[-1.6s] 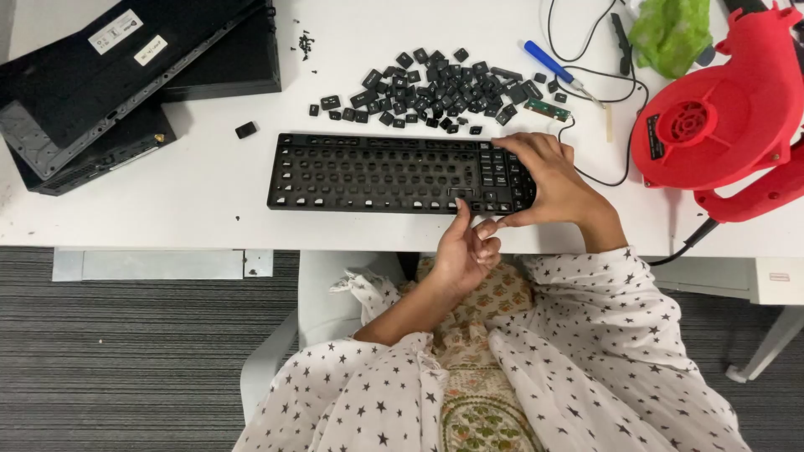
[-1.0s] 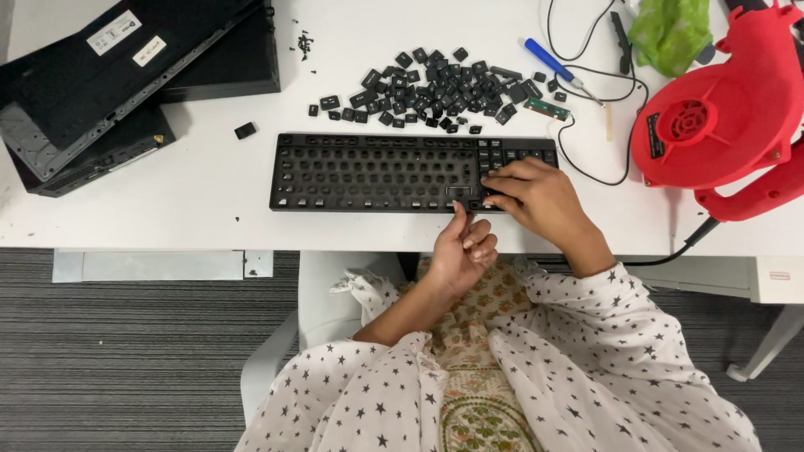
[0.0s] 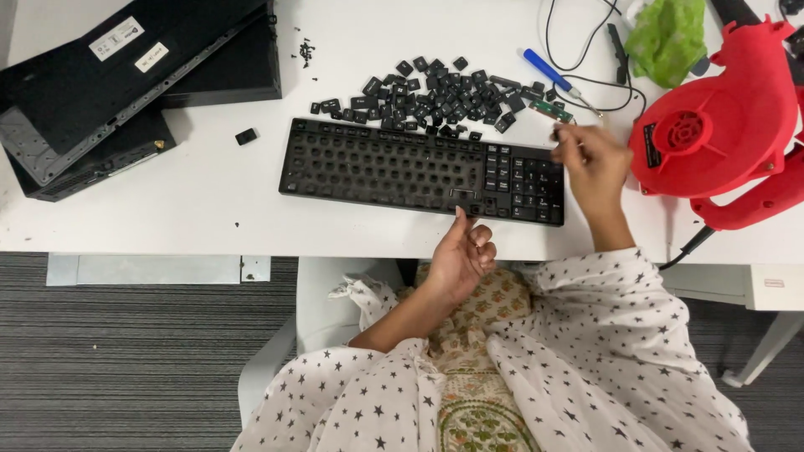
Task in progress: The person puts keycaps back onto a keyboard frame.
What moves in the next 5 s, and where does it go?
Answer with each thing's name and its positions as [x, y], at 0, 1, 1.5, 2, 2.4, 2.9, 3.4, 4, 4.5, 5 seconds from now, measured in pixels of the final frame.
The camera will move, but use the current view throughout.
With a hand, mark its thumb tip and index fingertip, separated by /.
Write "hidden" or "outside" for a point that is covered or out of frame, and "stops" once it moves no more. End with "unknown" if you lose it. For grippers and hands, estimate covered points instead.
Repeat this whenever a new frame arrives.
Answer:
black keyboard frame: [422, 172] [419, 177] [423, 176] [430, 177] [427, 178] [428, 181] [432, 190] [429, 184] [416, 190] [414, 193]
small circuit board with cable: [550, 110] [551, 123] [598, 139] [584, 133] [584, 133] [584, 133] [592, 139] [582, 127] stops
left hand: [454, 207]/[470, 234] [454, 220]/[473, 235] [456, 222]/[482, 235] [462, 220]/[491, 228] [463, 220]/[494, 229] [464, 221]/[495, 232] [485, 231]/[490, 232] [490, 234]/[495, 233] [470, 213]/[493, 213] [462, 206]/[498, 200]
right hand: [564, 131]/[560, 126] [565, 137]/[565, 121] [606, 160]/[607, 153] [536, 176]/[546, 154] [517, 185]/[535, 153] [571, 156]/[571, 140] [608, 163]/[616, 148] [522, 255]/[528, 161] [529, 246]/[525, 155] [527, 245]/[522, 156]

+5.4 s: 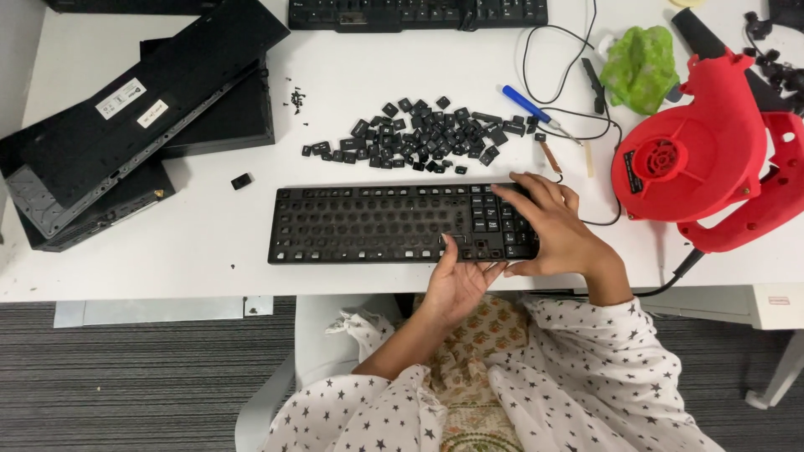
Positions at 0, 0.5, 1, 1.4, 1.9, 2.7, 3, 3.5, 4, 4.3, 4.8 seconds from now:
left hand: [445, 233]/[484, 224] [442, 234]/[483, 225] [436, 233]/[481, 219] [439, 234]/[482, 221] [454, 236]/[483, 236] [462, 238]/[487, 239] [463, 237]/[484, 238] [460, 233]/[485, 233] [465, 236]/[487, 234] [464, 235]/[486, 234] [458, 233]/[483, 232]
right hand: [510, 274]/[499, 187] [478, 241]/[479, 214] [469, 237]/[479, 219] [477, 225]/[487, 214] [515, 168]/[517, 160] [506, 207]/[497, 198] stops

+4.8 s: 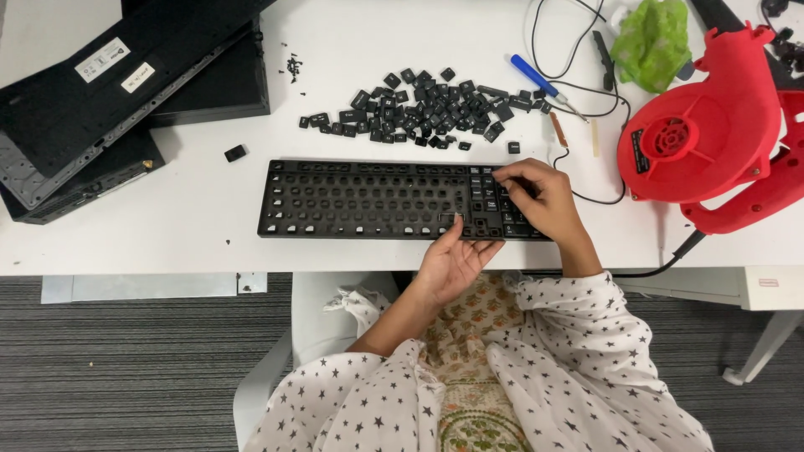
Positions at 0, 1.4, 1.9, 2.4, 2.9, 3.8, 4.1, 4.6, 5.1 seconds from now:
left hand: [457, 214]/[483, 214] [446, 212]/[486, 211] [443, 212]/[486, 209] [442, 214]/[479, 221] [444, 210]/[487, 203] [438, 208]/[475, 193] [457, 221]/[480, 206] [460, 233]/[475, 213] [458, 221]/[477, 205]
right hand: [511, 186]/[499, 173] [473, 195]/[485, 188] [521, 155]/[530, 150] [533, 138]/[527, 133] [495, 248]/[478, 156] [495, 254]/[483, 162] [483, 238]/[481, 171] [474, 197]/[474, 178] [474, 198]/[476, 179]

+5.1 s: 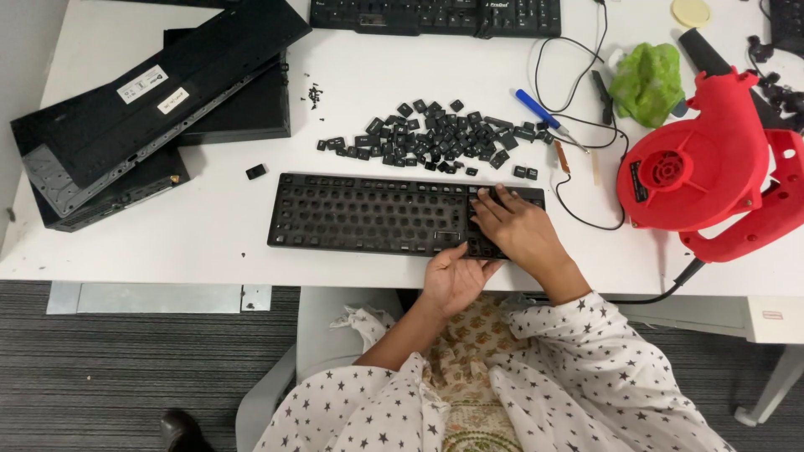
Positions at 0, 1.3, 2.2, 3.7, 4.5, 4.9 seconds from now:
right hand: [480, 220]/[482, 202] [526, 167]/[522, 158] [527, 154]/[528, 145] [509, 207]/[493, 194] [508, 208]/[493, 195] [502, 209]/[490, 197]

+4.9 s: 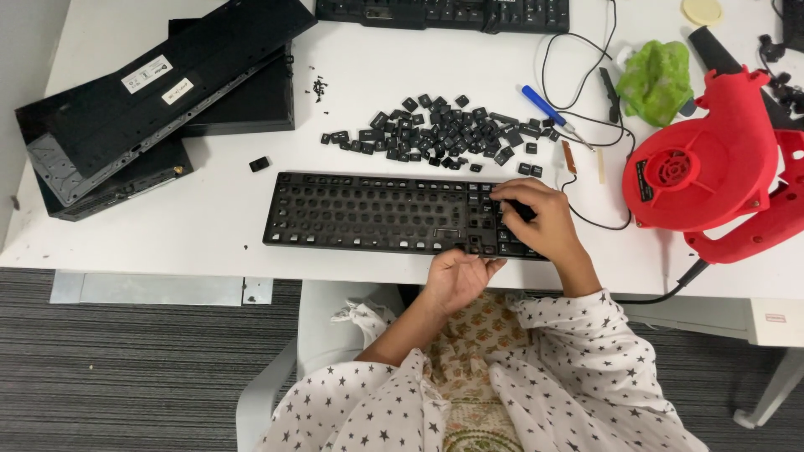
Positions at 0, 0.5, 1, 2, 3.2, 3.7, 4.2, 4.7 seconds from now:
black keyboard frame: [407, 215] [405, 211] [402, 204] [402, 207] [400, 207] [393, 204] [390, 213] [391, 215]
left hand: [474, 254]/[491, 228] [468, 234]/[490, 220] [444, 223]/[485, 213] [449, 224]/[487, 214] [448, 224]/[485, 213] [450, 224]/[485, 212] [451, 231]/[471, 210] [453, 234]/[476, 211]
right hand: [506, 208]/[495, 195] [485, 215]/[485, 198] [482, 213]/[486, 202] [543, 151]/[542, 144] [535, 148]/[533, 144] [479, 272]/[475, 175] [484, 270]/[481, 170] [485, 272]/[482, 171]

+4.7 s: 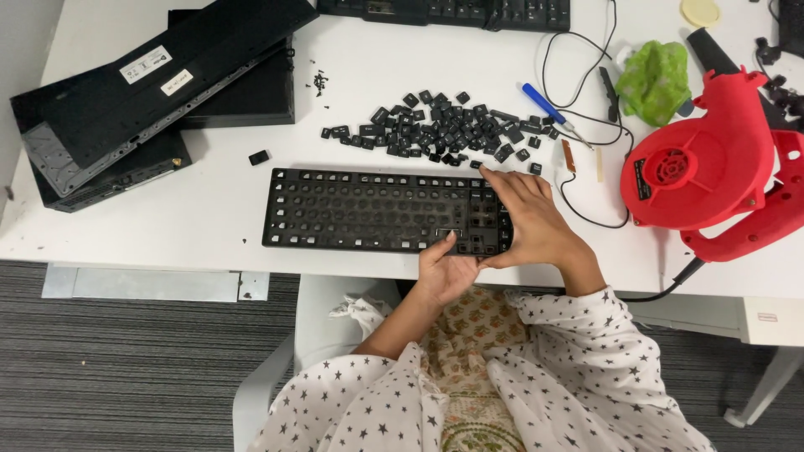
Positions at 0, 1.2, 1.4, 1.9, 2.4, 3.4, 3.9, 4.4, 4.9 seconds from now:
black keycap: hidden hidden hidden hidden [515, 161] [500, 169] stops
left hand: [455, 232]/[477, 209] [440, 241]/[465, 215] [440, 236]/[469, 212] [444, 226]/[473, 208] stops
right hand: [486, 270]/[485, 168] [461, 206]/[467, 188] [463, 205]/[469, 188] [478, 197]/[473, 187] [524, 158]/[520, 155] [503, 177]/[501, 159] [531, 168]/[534, 154] [524, 175]/[521, 164] [495, 196]/[487, 185]

